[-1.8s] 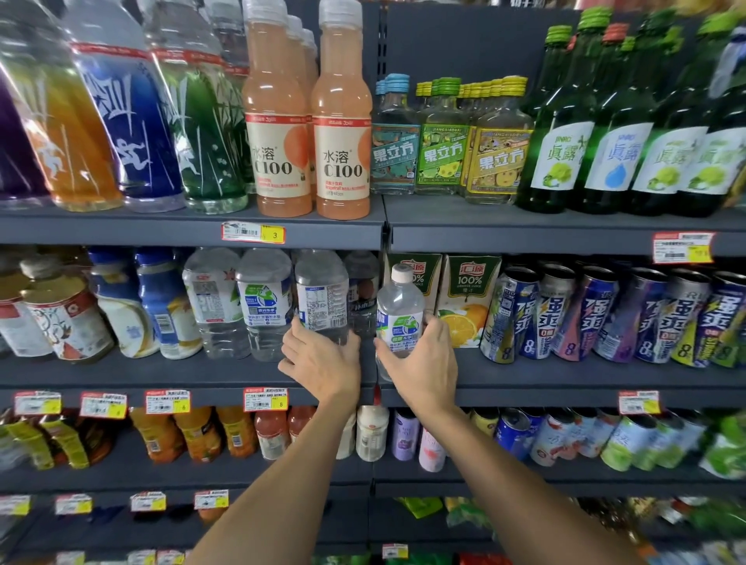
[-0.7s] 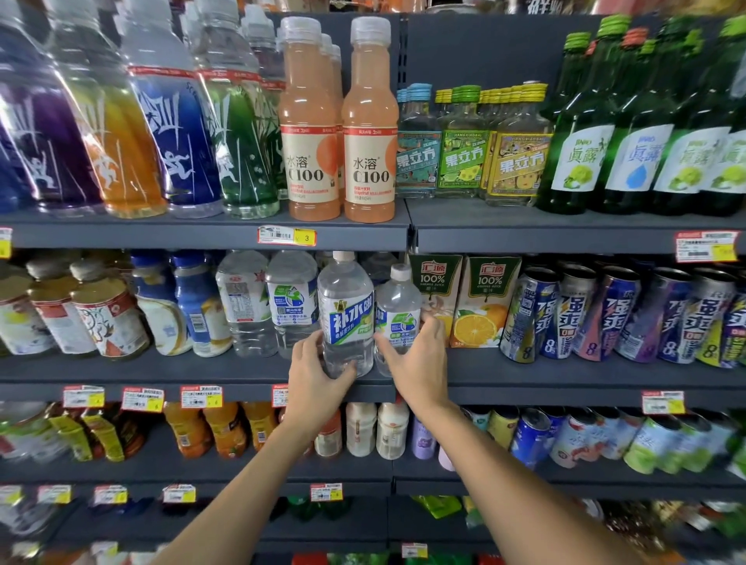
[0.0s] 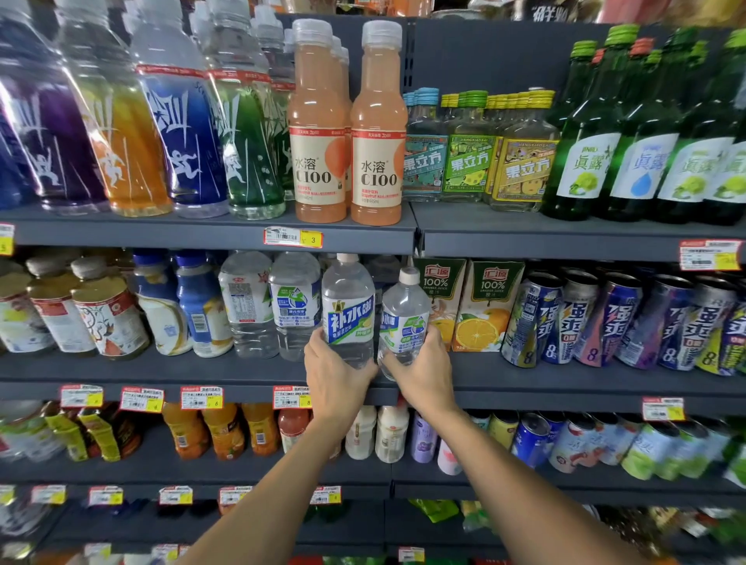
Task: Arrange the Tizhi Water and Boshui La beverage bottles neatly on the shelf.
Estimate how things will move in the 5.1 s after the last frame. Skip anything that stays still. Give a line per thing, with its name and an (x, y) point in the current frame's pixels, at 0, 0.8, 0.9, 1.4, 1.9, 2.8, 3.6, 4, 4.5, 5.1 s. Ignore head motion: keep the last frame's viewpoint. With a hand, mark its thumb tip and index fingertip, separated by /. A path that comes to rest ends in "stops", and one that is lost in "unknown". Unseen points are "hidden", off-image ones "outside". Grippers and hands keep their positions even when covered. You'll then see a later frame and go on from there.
small clear Boshui La bottle: (404, 323) (408, 322) (409, 322) (407, 322) (404, 325) (404, 322) (392, 324) stops
left hand: (376, 362)/(326, 331) (380, 360)/(324, 344) (383, 357)/(322, 350) (375, 363)/(315, 343) (374, 367)/(325, 349) (374, 358)/(319, 349) (347, 368)/(331, 352) (342, 366)/(329, 360) (342, 365)/(322, 352) (338, 361)/(324, 353)
right hand: (384, 352)/(412, 333) (391, 352)/(416, 336) (391, 352)/(418, 337) (391, 353)/(414, 334) (398, 357)/(414, 324) (377, 360)/(411, 332) (392, 369)/(402, 343) stops

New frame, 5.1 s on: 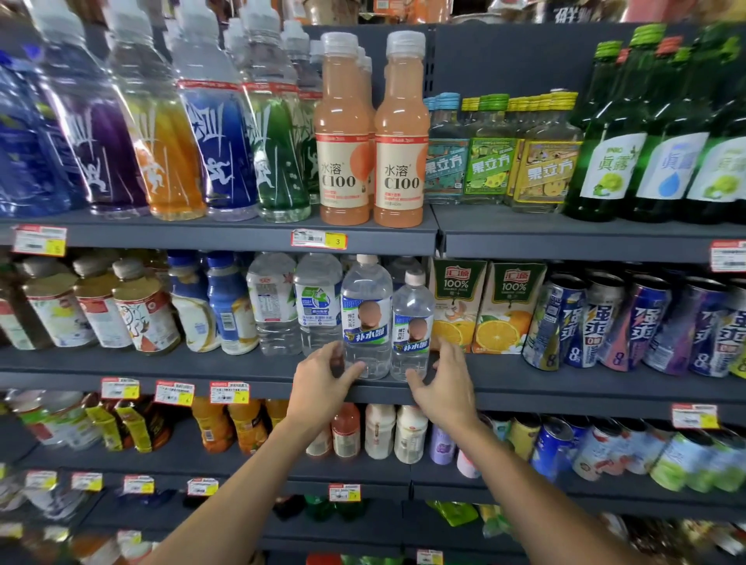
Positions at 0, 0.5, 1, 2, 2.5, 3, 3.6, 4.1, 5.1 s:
Tizhi Water bottle with green and white label: (274, 303) (274, 303) (277, 299) (277, 299) (271, 301) (279, 300) (278, 298) (276, 297) (252, 313)
left hand: (359, 359)/(346, 352) (287, 338)/(255, 306) (288, 329)/(246, 311) (265, 339)/(240, 333) (249, 354)/(235, 341) (286, 330)/(250, 322) (292, 316)/(259, 325) (285, 308)/(256, 317) (260, 318)/(229, 308)
right hand: (407, 368)/(433, 338) (324, 362)/(348, 344) (300, 328)/(347, 325) (298, 321)/(350, 330) (291, 328)/(339, 340) (297, 343)/(344, 337) (311, 357)/(342, 335) (314, 361)/(340, 337) (290, 349)/(338, 339)

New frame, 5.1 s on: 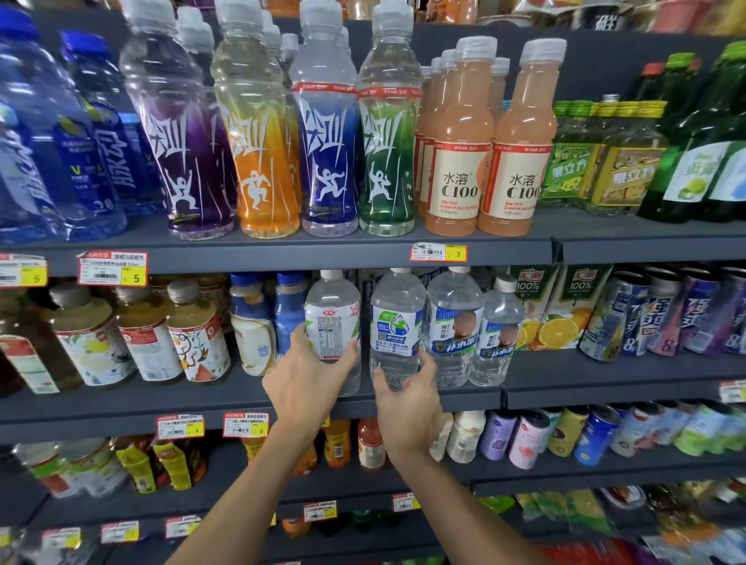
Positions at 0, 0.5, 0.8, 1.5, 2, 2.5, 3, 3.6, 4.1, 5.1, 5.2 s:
Tizhi Water bottle with green and white label: (333, 331) (331, 329) (326, 347) (313, 346) (314, 345) (334, 340) (344, 337) (343, 332) stops
left hand: (352, 336)/(307, 328) (363, 355)/(305, 334) (353, 382)/(311, 340) (320, 385)/(307, 347) (324, 385)/(296, 330) (344, 379)/(323, 325) (357, 371)/(321, 315) (365, 382)/(315, 334) (393, 382)/(310, 340) (377, 380)/(315, 338) (375, 381)/(314, 338)
right hand: (380, 365)/(424, 351) (360, 366)/(398, 363) (367, 361)/(422, 343) (367, 348)/(420, 338) (367, 351)/(418, 355) (376, 357)/(428, 356) (387, 373)/(427, 352) (391, 372)/(419, 354) (450, 377)/(465, 376) (483, 367)/(510, 361) (485, 367)/(510, 362)

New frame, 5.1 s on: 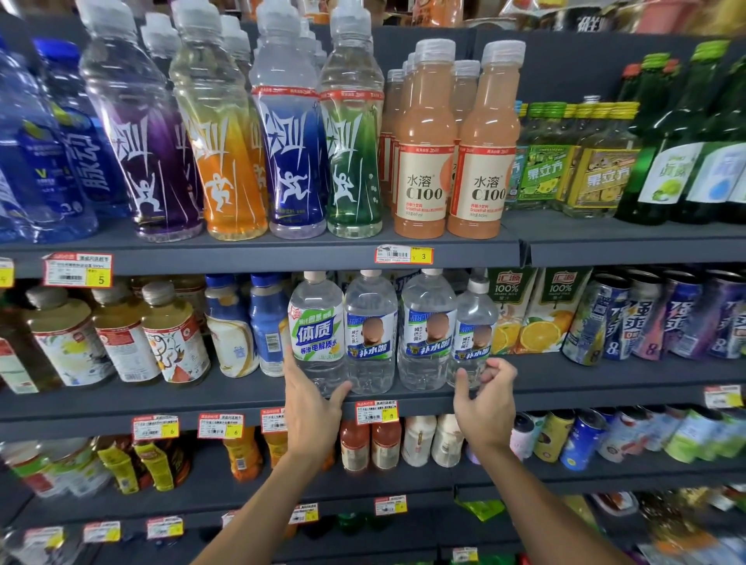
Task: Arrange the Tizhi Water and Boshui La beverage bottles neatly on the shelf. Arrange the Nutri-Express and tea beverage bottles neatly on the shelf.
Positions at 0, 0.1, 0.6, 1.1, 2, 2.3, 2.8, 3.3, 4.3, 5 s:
blue and white Nutri-Express bottle: (270, 324) (270, 324) (270, 324) (270, 324) (270, 324) (264, 325) (269, 325) (257, 331) (263, 338) (260, 339)
blue and white Nutri-Express bottle: (230, 326) (230, 326) (230, 326) (230, 326) (230, 326) (232, 326) (237, 324) (226, 330) (221, 337) (219, 338)
left hand: (352, 383)/(290, 340) (350, 384)/(288, 340) (349, 385)/(289, 339) (328, 391)/(289, 342) (253, 366)/(237, 350) (242, 363)/(217, 371) (241, 355)/(220, 360) (233, 367)/(205, 368) (225, 373)/(206, 361) (219, 377)/(199, 364)
right hand: (460, 371)/(487, 364) (462, 370)/(488, 366) (385, 387)/(403, 409) (376, 382)/(395, 409) (283, 380)/(282, 391) (250, 368)/(289, 349) (255, 357)/(282, 358) (245, 373)/(269, 377) (246, 381)/(283, 365) (241, 379)/(281, 372)

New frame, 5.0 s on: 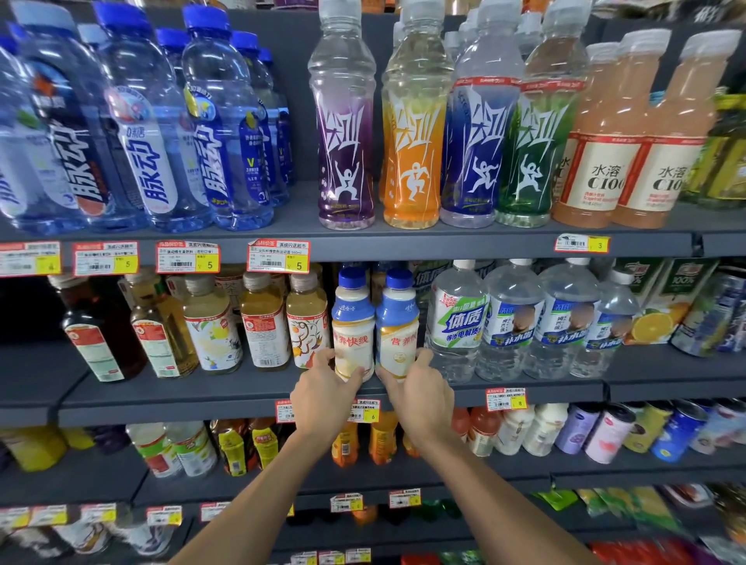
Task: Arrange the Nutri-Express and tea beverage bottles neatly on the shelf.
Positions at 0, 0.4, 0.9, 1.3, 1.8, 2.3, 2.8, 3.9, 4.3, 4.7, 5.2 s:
left hand: (358, 363)/(332, 350) (365, 361)/(341, 354) (363, 373)/(340, 355) (363, 370)/(340, 353) (363, 370)/(336, 353) (364, 368)/(336, 352) (265, 357)/(243, 350) (269, 361)/(249, 355) (267, 369)/(248, 354) (248, 369)/(245, 364) (270, 369)/(252, 361)
right hand: (381, 365)/(415, 358) (385, 368)/(416, 361) (406, 378)/(419, 348) (387, 369)/(413, 364) (397, 371)/(421, 364) (390, 375)/(414, 375) (296, 373)/(323, 354) (292, 374)/(319, 371) (292, 377)/(317, 366) stops

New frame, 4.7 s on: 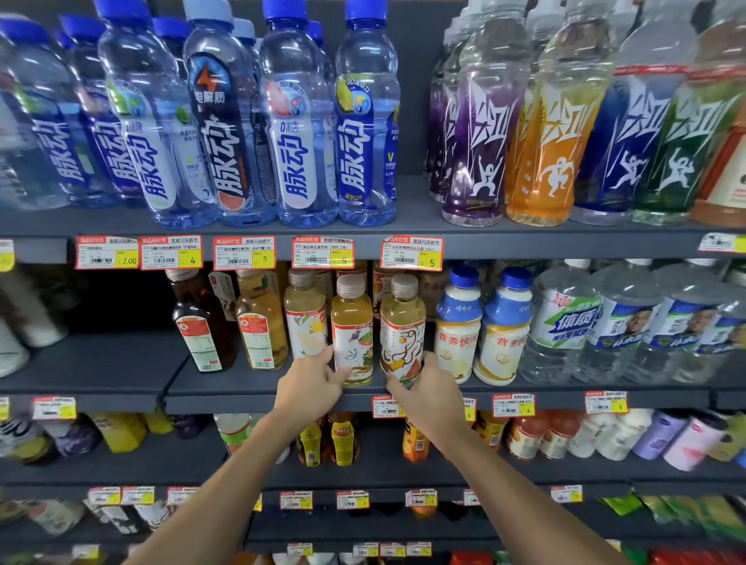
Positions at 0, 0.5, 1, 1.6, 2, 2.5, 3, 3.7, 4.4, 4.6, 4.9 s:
left hand: (346, 364)/(339, 359) (373, 365)/(349, 356) (360, 366)/(341, 352) (355, 364)/(348, 353) (363, 363)/(357, 353) (361, 362)/(349, 354) (366, 367)/(351, 360) (359, 375)/(340, 359) stops
right hand: (391, 373)/(414, 359) (392, 372)/(412, 359) (383, 366)/(410, 354) (379, 375)/(401, 358) (387, 370)/(412, 362) (395, 377)/(413, 350) (385, 371)/(412, 364) (415, 385)/(424, 368) (441, 365)/(475, 362) stops

